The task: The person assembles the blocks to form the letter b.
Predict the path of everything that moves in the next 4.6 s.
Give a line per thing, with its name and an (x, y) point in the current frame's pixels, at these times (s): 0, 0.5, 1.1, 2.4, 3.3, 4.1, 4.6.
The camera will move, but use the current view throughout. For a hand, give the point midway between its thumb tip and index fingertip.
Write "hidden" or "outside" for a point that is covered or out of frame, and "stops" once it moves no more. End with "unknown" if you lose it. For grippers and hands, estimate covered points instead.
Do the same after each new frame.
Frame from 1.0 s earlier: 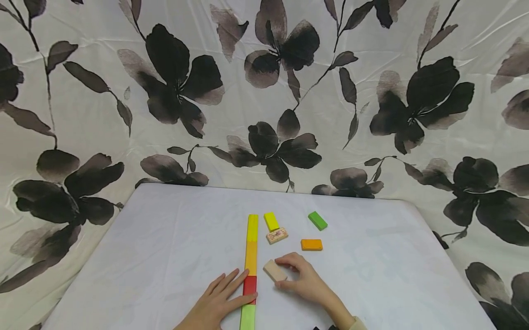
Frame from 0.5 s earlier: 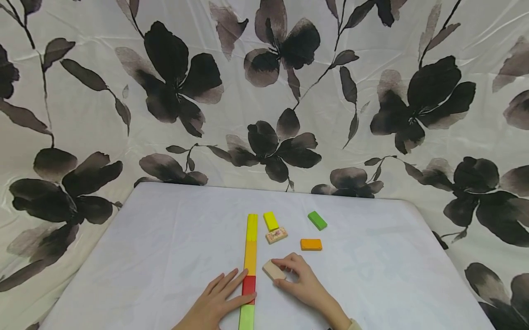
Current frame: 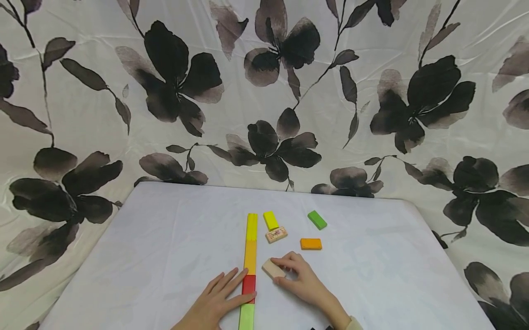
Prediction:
right hand: (264, 267) (262, 262) (262, 259) (262, 259) (290, 234) (302, 240) (300, 244)

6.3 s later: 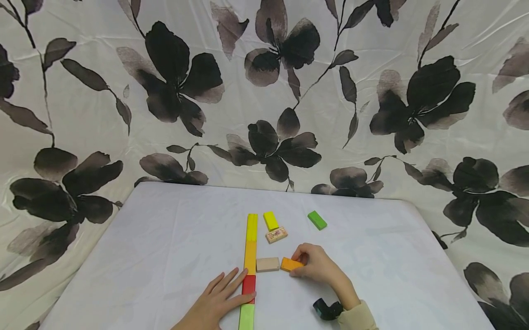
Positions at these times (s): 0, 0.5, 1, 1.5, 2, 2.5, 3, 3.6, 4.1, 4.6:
wooden block with printed picture: (276, 235) (276, 235) (276, 235) (276, 235) (274, 236) (276, 235) (296, 239) (318, 258) (321, 285) (314, 298)
right hand: (283, 265) (282, 266) (282, 264) (274, 234) (265, 236) (269, 237) (288, 243) (308, 258) (311, 283) (303, 297)

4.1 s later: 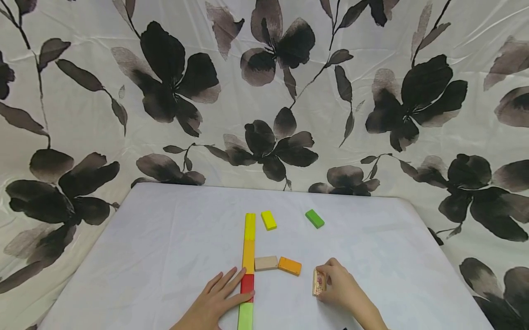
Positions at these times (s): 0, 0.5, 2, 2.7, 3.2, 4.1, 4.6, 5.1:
wooden block with printed picture: (319, 282) (312, 296) (307, 288) stops
right hand: (309, 281) (301, 295) (297, 288) (296, 289) (292, 271) (285, 264) stops

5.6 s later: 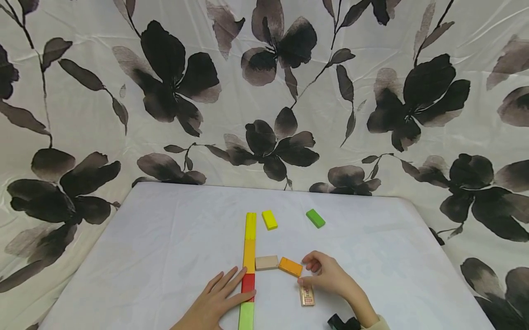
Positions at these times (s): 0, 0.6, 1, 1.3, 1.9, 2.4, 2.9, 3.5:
yellow block: (269, 219) (269, 219) (269, 219) (269, 219) (269, 219) (269, 219) (269, 220) (288, 226)
right hand: (291, 270) (296, 288) (297, 288) (297, 288) (296, 254) (279, 226) (260, 219) (278, 225)

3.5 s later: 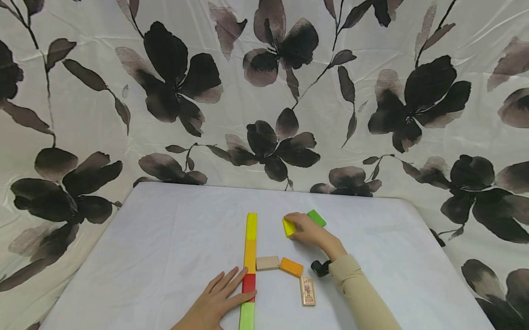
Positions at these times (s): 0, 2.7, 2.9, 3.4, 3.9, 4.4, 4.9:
yellow block: (289, 226) hidden hidden (274, 325) (270, 325) stops

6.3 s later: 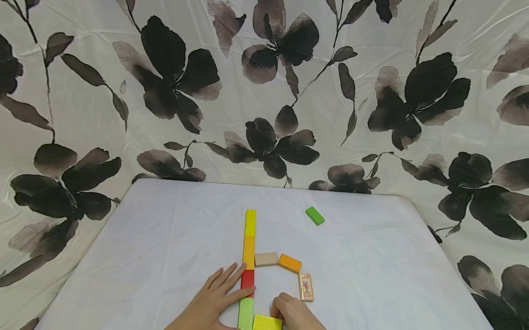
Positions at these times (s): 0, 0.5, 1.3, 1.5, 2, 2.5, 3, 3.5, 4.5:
green block: (315, 215) (315, 215) (315, 215) (315, 215) (315, 215) (315, 215) (316, 218) (334, 231) (348, 283)
right hand: (260, 323) (259, 323) (261, 318) (269, 300) (298, 228) (311, 212) (306, 217) (322, 229) (335, 283)

